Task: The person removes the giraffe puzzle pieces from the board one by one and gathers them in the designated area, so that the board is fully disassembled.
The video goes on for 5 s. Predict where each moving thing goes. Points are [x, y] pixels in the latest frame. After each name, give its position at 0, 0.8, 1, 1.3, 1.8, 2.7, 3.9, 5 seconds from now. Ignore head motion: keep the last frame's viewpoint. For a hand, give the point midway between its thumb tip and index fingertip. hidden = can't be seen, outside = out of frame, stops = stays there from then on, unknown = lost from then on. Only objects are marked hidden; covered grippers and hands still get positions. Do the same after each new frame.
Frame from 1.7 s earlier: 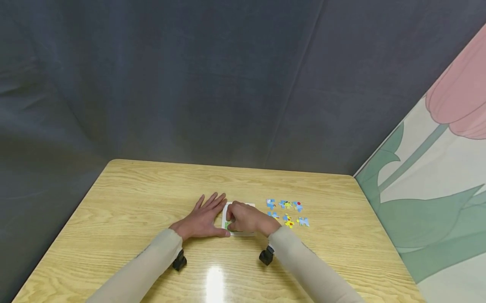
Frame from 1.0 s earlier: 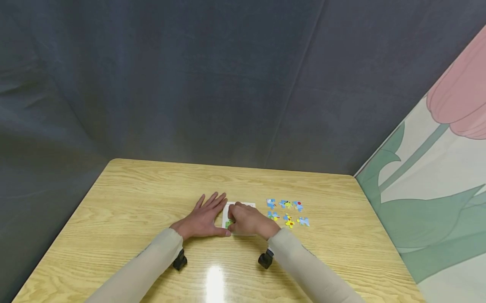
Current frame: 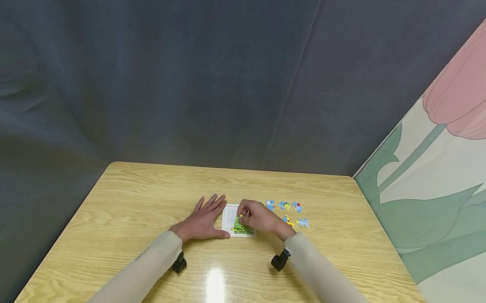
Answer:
green puzzle corner piece with yellow tip: [239, 226] [268, 228] [273, 230] [276, 232] [275, 233] hidden hidden hidden
right hand: [243, 218] [273, 224] [279, 226] [282, 229] [279, 231] [264, 224] [239, 232] [246, 224]

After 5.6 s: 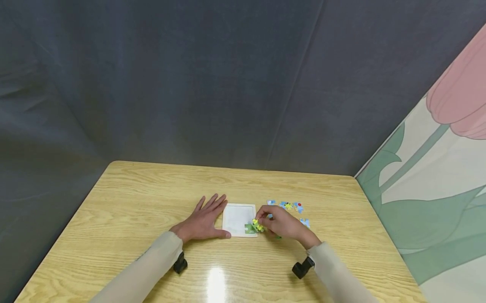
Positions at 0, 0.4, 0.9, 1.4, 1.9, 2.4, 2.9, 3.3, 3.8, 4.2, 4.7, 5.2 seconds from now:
puzzle piece with yellow giraffe legs: [257, 226] [278, 226] [293, 233] [292, 234] [291, 235] hidden hidden hidden hidden hidden hidden hidden
right hand: [263, 223] [283, 222] [300, 232] [298, 234] [296, 235] [277, 228] [250, 229] [249, 229] [250, 233] [250, 229] [252, 228] [256, 223]

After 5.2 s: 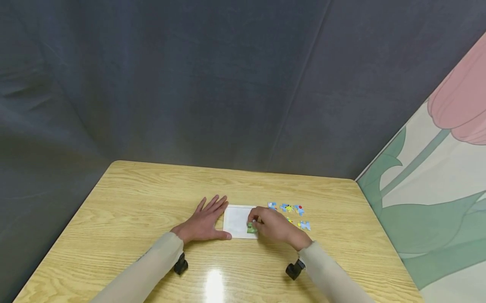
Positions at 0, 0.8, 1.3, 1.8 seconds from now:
green puzzle corner piece with blue tab: [252, 228] [297, 227] [311, 237] [310, 239]
right hand: [257, 224] [301, 225] [315, 234] [314, 237]

